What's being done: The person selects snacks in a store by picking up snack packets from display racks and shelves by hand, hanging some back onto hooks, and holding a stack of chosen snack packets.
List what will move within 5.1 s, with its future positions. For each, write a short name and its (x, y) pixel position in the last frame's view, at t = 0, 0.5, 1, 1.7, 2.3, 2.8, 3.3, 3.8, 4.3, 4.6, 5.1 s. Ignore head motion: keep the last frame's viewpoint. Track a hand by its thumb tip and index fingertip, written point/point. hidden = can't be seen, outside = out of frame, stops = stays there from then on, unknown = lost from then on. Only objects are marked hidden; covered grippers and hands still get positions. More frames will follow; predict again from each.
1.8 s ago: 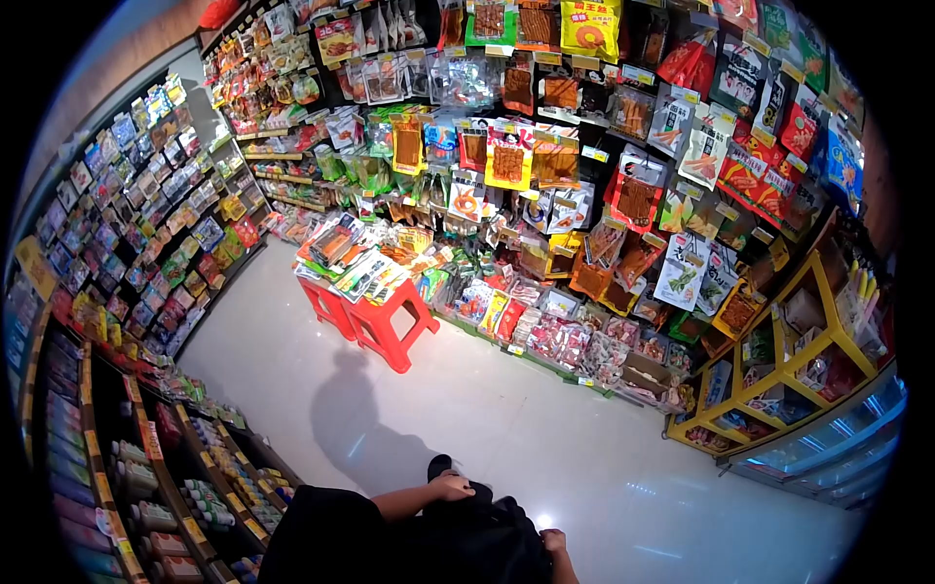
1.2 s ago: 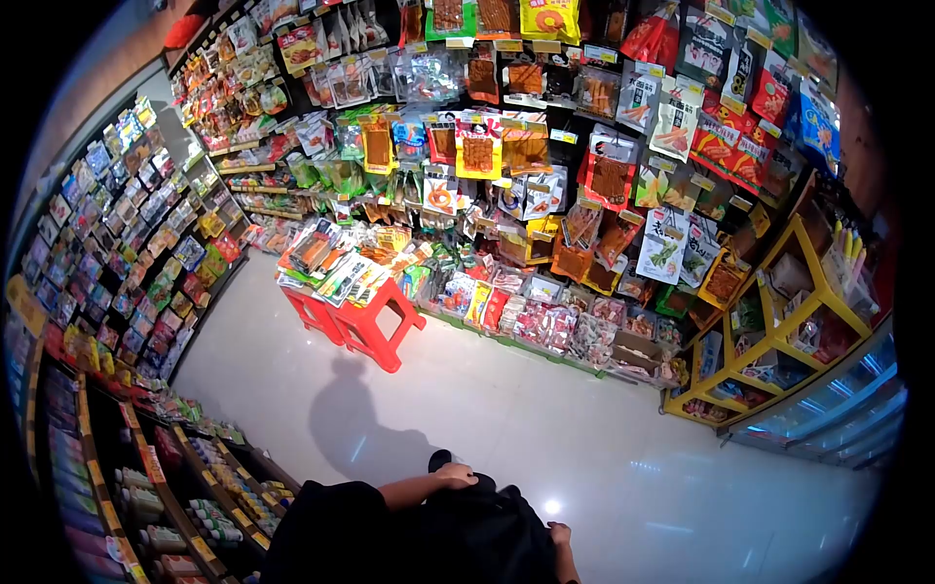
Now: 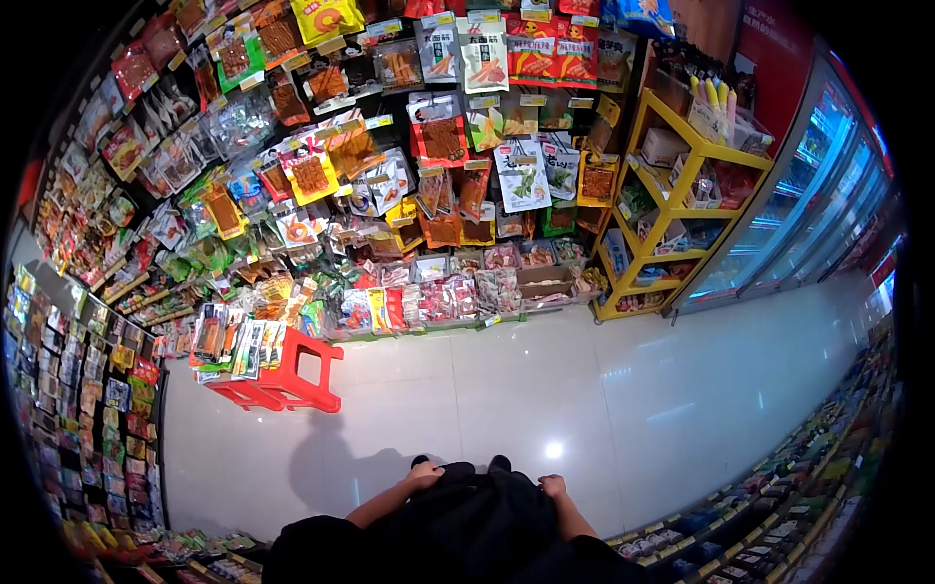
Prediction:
left hand: (444, 469)/(439, 472) (444, 473)/(439, 475) (443, 473)/(437, 476) (441, 475)/(435, 477) (445, 476)/(435, 482) (448, 475)/(434, 481) (443, 477)/(430, 480) (437, 475)/(429, 477) (435, 478)/(432, 481) (420, 485)/(423, 488) (384, 496)/(387, 498)
right hand: (538, 479)/(539, 481) (538, 479)/(540, 481) (538, 479)/(539, 481) (537, 482)/(537, 478) (538, 480)/(536, 479) (537, 480)/(537, 476) (530, 478)/(536, 477) (531, 477)/(530, 474) (527, 475)/(529, 479) (525, 478)/(526, 477) (470, 448)/(473, 450)

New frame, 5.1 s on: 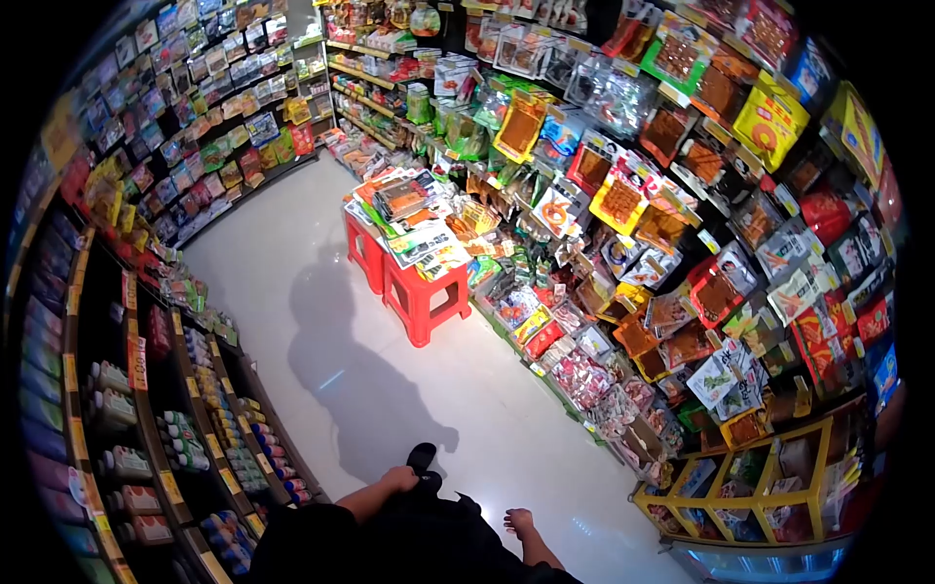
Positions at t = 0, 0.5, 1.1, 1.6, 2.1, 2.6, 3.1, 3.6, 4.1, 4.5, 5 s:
left hand: (416, 480)/(413, 480) (386, 428)/(381, 430) (370, 423)/(365, 431) (359, 377)/(356, 380) (340, 352)/(346, 349) (276, 314)/(271, 323) (261, 299)/(260, 306) (246, 245)/(244, 251) (274, 203)/(275, 206) (263, 201)/(265, 203) (291, 202)/(288, 210)
right hand: (505, 511)/(505, 512) (465, 439)/(467, 441) (460, 415)/(467, 417) (436, 354)/(439, 359) (417, 329)/(423, 334) (341, 302)/(349, 307) (336, 282)/(341, 289) (305, 222)/(310, 228) (312, 245)/(316, 256) (271, 235)/(272, 245) (280, 250)/(281, 260)

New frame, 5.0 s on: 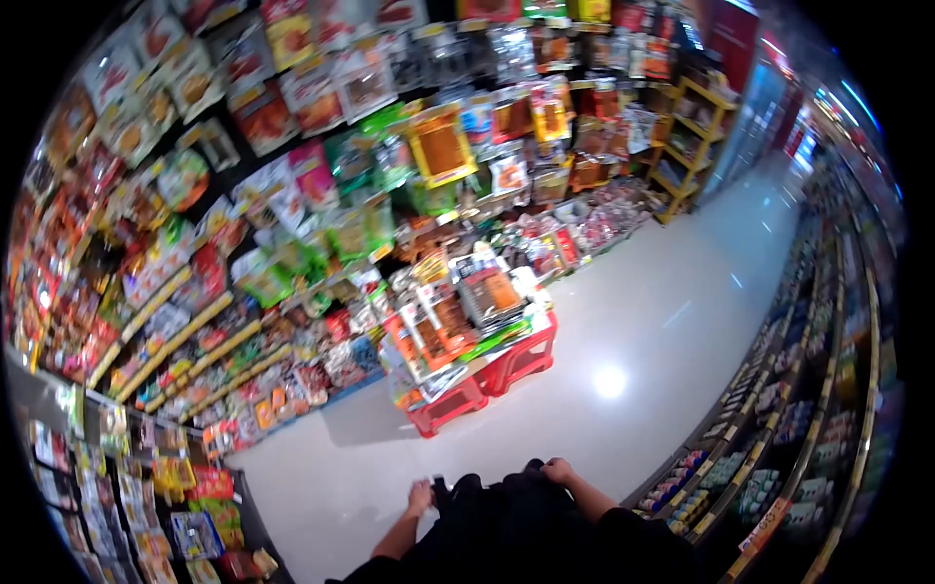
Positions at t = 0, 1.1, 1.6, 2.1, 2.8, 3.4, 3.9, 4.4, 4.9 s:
yellow and pink snack packet with cartoon face: (549, 111) (549, 111) (549, 111) (549, 111) (546, 110) (566, 101) (606, 146) (632, 229) (602, 309)
left hand: (429, 476)/(432, 486) (576, 370)/(569, 375) (596, 321)/(592, 327) (571, 244)/(574, 248) (544, 124)/(534, 125) (567, 114)/(559, 111) (604, 161)/(598, 158) (639, 244)/(624, 237) (612, 331)/(593, 338)
right hand: (539, 470)/(545, 470) (649, 423)/(649, 432) (663, 345)/(664, 351) (646, 248)/(648, 253) (561, 115)/(562, 112) (576, 106)/(580, 105) (614, 152)/(616, 149) (632, 235)/(631, 229) (607, 302)/(592, 298)

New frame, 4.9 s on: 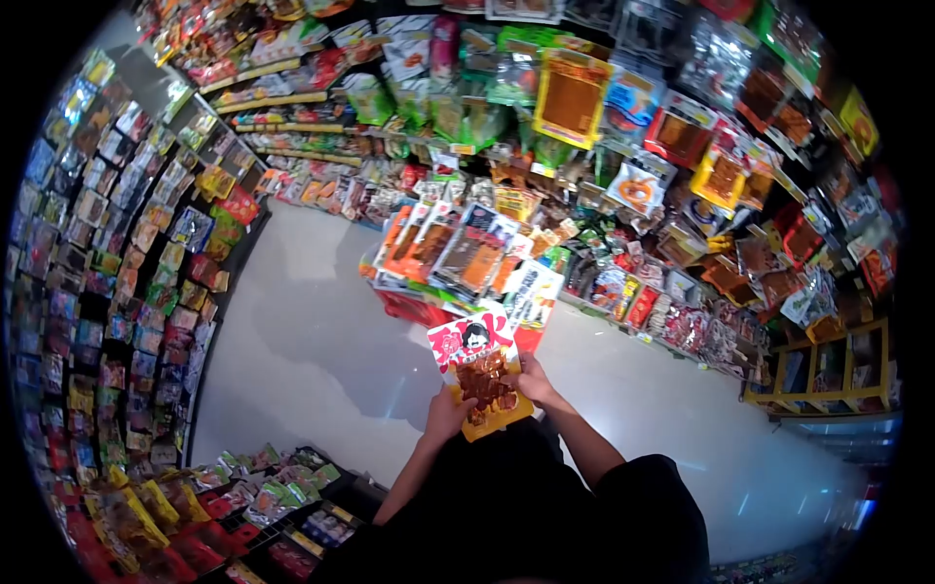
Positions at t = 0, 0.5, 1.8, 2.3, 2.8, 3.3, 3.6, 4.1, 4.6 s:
yellow and pink snack packet with cartoon face: (482, 374) (394, 337) (427, 231) (433, 241) (435, 229) stops
black and white snack packet: (475, 250) (475, 250) (476, 252) (479, 264) (476, 256) (474, 257) (486, 258) (492, 262) (484, 255)
left hand: (475, 401)/(458, 384) (378, 346)/(366, 338) (415, 234)/(414, 223) (423, 245)/(419, 235) (458, 240)/(452, 241) (467, 252)/(460, 248) (479, 250)/(472, 245) (481, 253)/(469, 247) (474, 249)/(466, 245)
right hand: (504, 377)/(505, 357) (418, 346)/(430, 340) (468, 263)/(484, 273) (483, 256)/(495, 267) (484, 256)/(494, 264) (486, 255)/(495, 265) (495, 258)/(506, 269) (499, 257)/(504, 266) (491, 252)/(497, 262)

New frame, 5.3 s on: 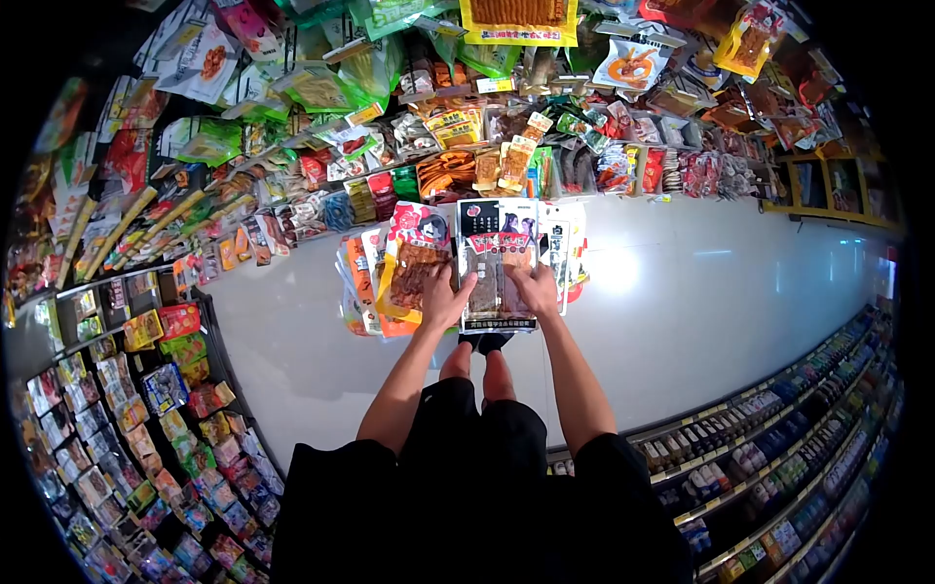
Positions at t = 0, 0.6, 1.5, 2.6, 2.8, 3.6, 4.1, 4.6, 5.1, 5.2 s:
yellow and pink snack packet with cartoon face: (415, 264) (417, 260) (419, 270) (342, 274) (361, 270) (490, 265) (485, 264) (474, 265) stops
black and white snack packet: (498, 266) (499, 264) (497, 263) (491, 261) (491, 262) (513, 257) (527, 254) stops
left hand: (474, 278)/(454, 264) (425, 279)/(397, 260) (424, 292)/(378, 273) (336, 300)/(327, 284) (350, 302)/(341, 284) (469, 297)/(447, 281) (475, 297)/(445, 278) (671, 316)/(658, 291) (724, 229)/(711, 212) (736, 190)/(722, 173)
right hand: (513, 271)/(521, 280) (511, 267)/(519, 272) (497, 274)/(514, 265) (496, 274)/(530, 258) (510, 270)/(542, 261) (525, 284)/(533, 265) (568, 320)/(571, 307) (683, 359)/(681, 351) (738, 272)/(734, 265) (751, 235)/(746, 229)

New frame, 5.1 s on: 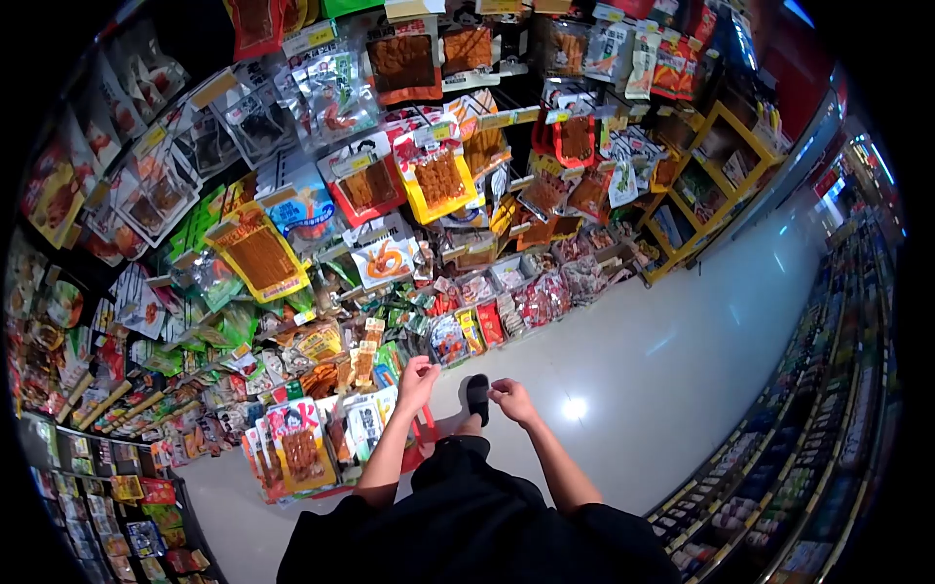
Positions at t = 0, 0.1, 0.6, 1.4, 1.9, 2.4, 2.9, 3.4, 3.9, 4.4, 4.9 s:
yellow and pink snack packet with cartoon face: (435, 172) (435, 172) (436, 174) (461, 212) (420, 427) (331, 461) (300, 442) (306, 442) (295, 444) stops
left hand: (437, 366)/(428, 357) (439, 327)/(429, 320) (428, 206)/(412, 204) (452, 242)/(439, 236) (419, 453)/(402, 448) (323, 488)/(309, 485) (284, 465)/(272, 461) (286, 463)/(273, 460) (317, 465)/(296, 462) (431, 405)/(416, 399) (429, 234)/(413, 230)
right hand: (489, 391)/(492, 385) (489, 352)/(492, 348) (465, 184)/(477, 170) (491, 230)/(494, 218) (446, 435)/(447, 418) (360, 474)/(358, 469) (323, 455)/(325, 450) (329, 456)/(339, 443) (407, 442)/(414, 432) (494, 363)/(497, 361) (480, 229)/(482, 227)

